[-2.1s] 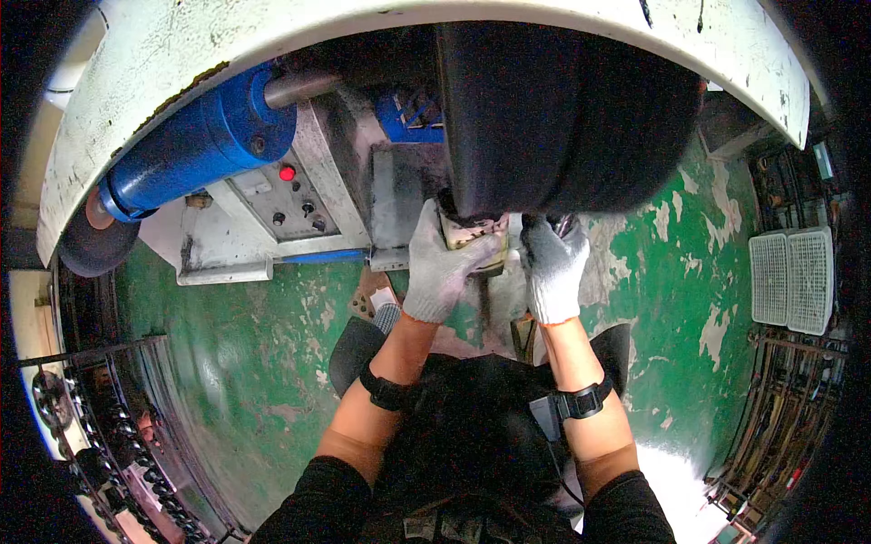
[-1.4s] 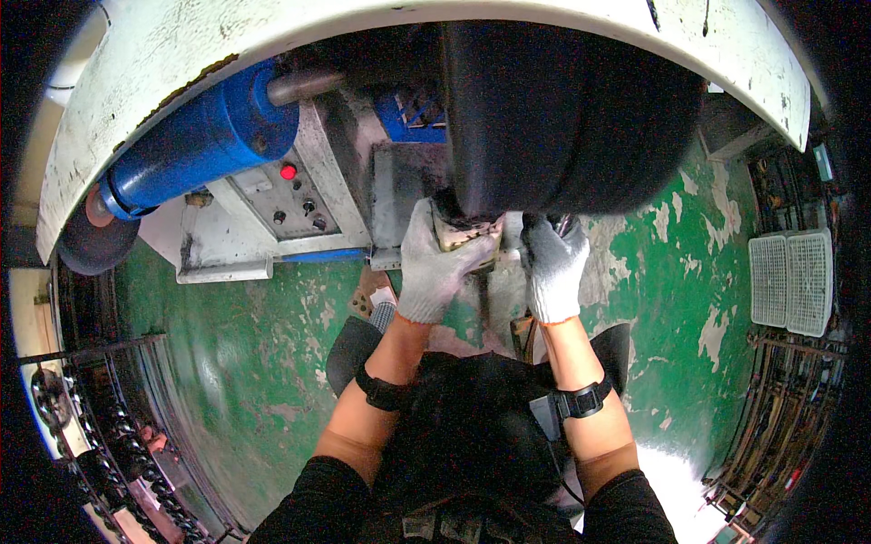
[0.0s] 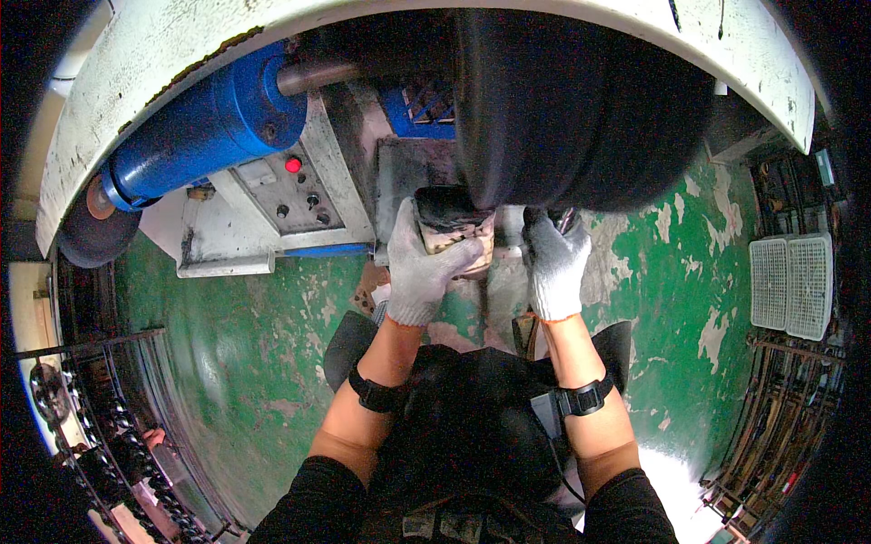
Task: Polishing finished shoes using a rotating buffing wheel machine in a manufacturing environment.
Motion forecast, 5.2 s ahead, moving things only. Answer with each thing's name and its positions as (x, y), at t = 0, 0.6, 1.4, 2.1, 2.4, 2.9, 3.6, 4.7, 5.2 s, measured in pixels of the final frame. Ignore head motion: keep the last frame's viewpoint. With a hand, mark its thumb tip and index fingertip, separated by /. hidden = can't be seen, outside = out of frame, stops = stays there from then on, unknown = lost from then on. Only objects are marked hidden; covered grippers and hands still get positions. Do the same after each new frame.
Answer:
polishing wax block in yellowish wrapper: (455, 228) (466, 227) (482, 228) (477, 228) (473, 226) (469, 224) (466, 226) (446, 219) (411, 230)
small glossy black piece: (563, 219) (566, 217) (567, 216) (561, 217) (560, 217) (549, 215) (546, 217) (551, 210) (471, 223)
left hand: (482, 240)/(447, 199) (489, 236)/(456, 199) (505, 236)/(476, 201) (499, 235)/(469, 207) (496, 234)/(467, 208) (492, 234)/(459, 204) (488, 234)/(457, 208) (471, 213)/(442, 203) (426, 228)/(415, 230)
right hand: (526, 221)/(542, 216) (541, 207)/(536, 221) (531, 209)/(545, 222) (528, 212)/(540, 220) (526, 212)/(539, 222) (527, 202)/(522, 211) (514, 204)/(512, 210) (526, 211)/(532, 203) (472, 212)/(472, 223)

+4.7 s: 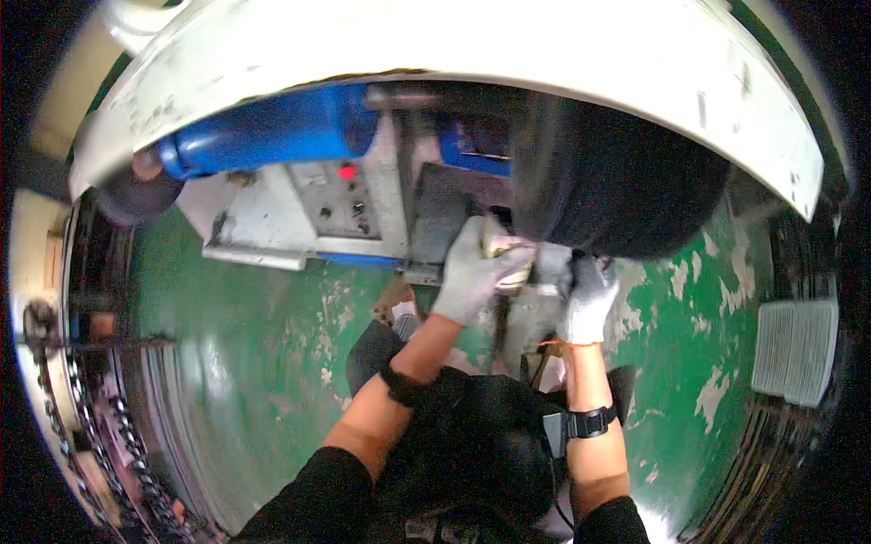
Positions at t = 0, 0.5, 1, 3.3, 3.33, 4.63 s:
polishing wax block in yellowish wrapper: (508, 254) (463, 255) (451, 248) (458, 242) stops
small glossy black piece: (599, 262) (516, 260) (510, 263) (513, 241) stops
left hand: (528, 253)/(502, 238) (469, 256)/(457, 256) (436, 256)/(434, 254) (385, 348)/(382, 349) (388, 348)/(385, 350) (402, 351)/(395, 347)
right hand: (575, 259)/(581, 253) (517, 249)/(515, 260) (499, 255)/(488, 254) (540, 323)/(548, 320) (540, 324)/(548, 321) (547, 347)/(552, 344)

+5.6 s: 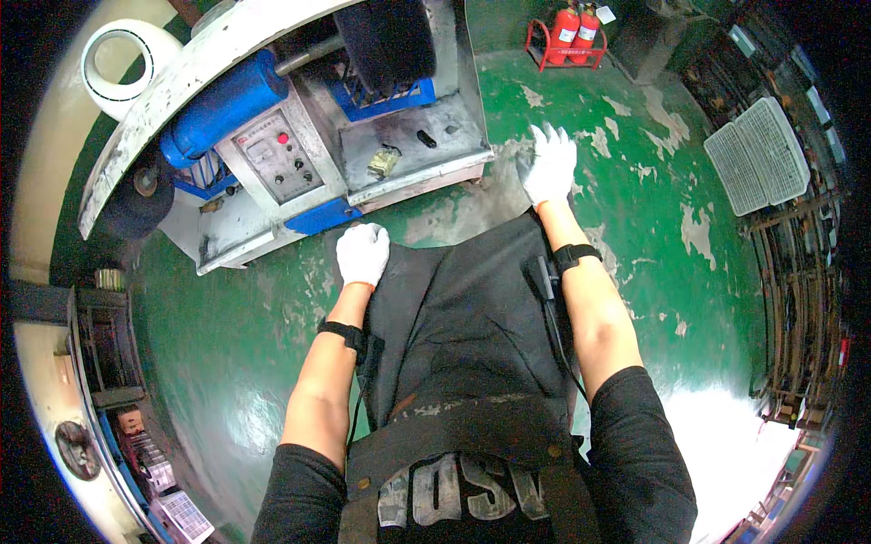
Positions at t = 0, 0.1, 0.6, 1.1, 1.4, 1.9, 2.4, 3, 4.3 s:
left hand: (383, 230)/(380, 234) (385, 230)/(381, 234) (376, 237)/(369, 242) (370, 235)/(364, 238) (366, 234)/(361, 235) (362, 235)/(355, 239) (365, 234)/(360, 238) (366, 234)/(360, 236) (373, 230)/(370, 233)
right hand: (525, 152)/(535, 125) (526, 155)/(537, 129) (502, 160)/(508, 141) (493, 159)/(499, 153) (437, 211)/(439, 213) (396, 252)/(395, 246) (400, 262)/(399, 257) (398, 280)/(401, 274) (423, 279)/(429, 273)

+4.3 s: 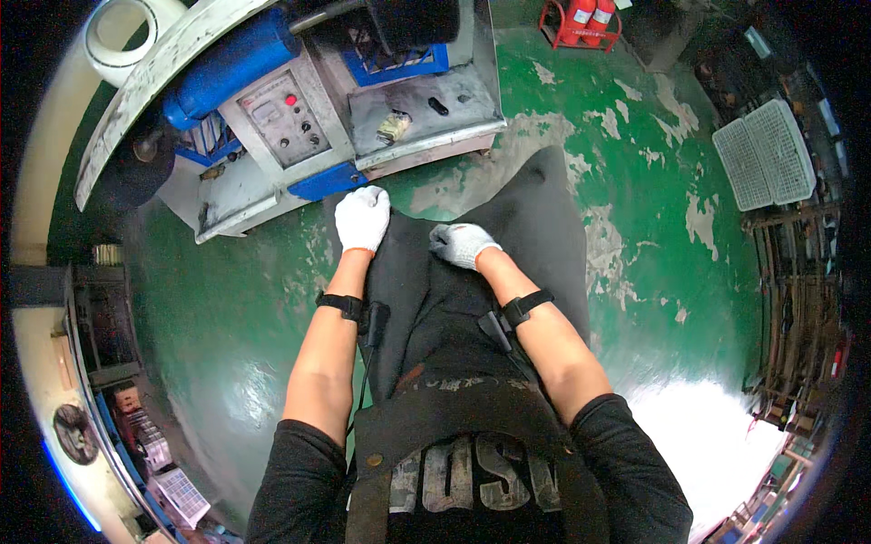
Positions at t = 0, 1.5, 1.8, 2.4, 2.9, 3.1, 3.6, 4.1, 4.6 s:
right hand: (432, 246)/(438, 241) (462, 158)/(461, 154) (457, 162)/(454, 159) (461, 161)/(456, 167) (468, 156)/(464, 166) (463, 159)/(461, 167) (466, 158)/(466, 168) (473, 157)/(469, 165) (474, 153)/(469, 161)

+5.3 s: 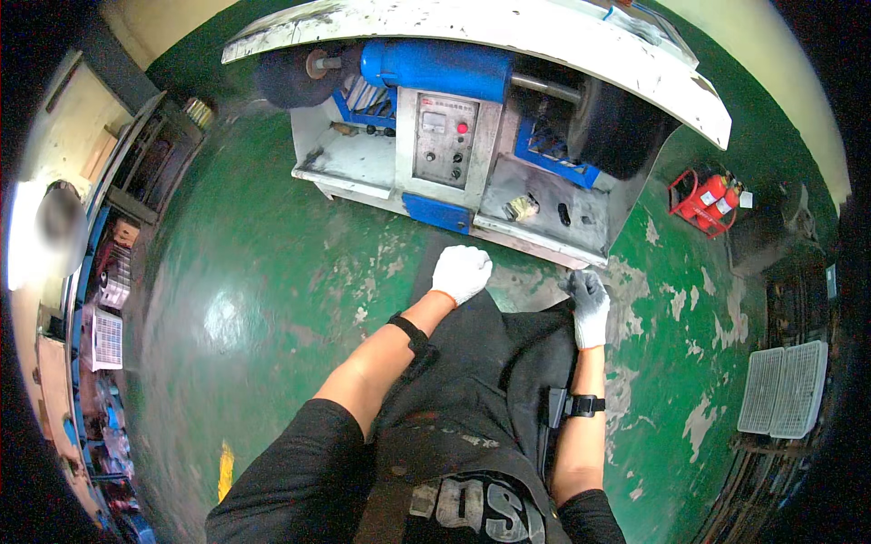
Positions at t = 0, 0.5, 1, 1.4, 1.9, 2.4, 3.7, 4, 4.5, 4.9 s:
right hand: (576, 273)/(570, 278) (583, 276)/(576, 282) (580, 277)/(574, 283) (577, 279)/(571, 285) (571, 278)/(566, 284) stops

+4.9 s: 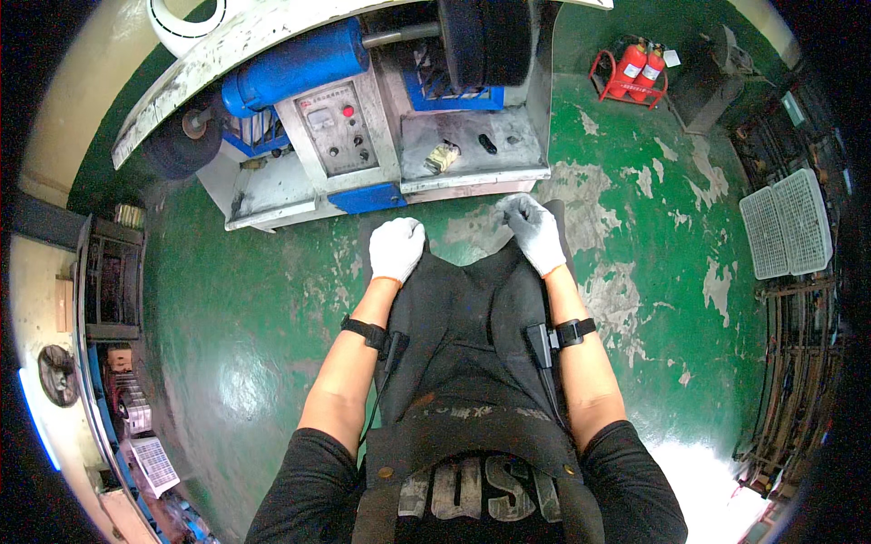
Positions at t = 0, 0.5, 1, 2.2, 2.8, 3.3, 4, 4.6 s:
right hand: (510, 212)/(501, 209) (512, 209)/(505, 206) (517, 207)/(507, 202) (516, 204)/(510, 203) (516, 204)/(511, 204) stops

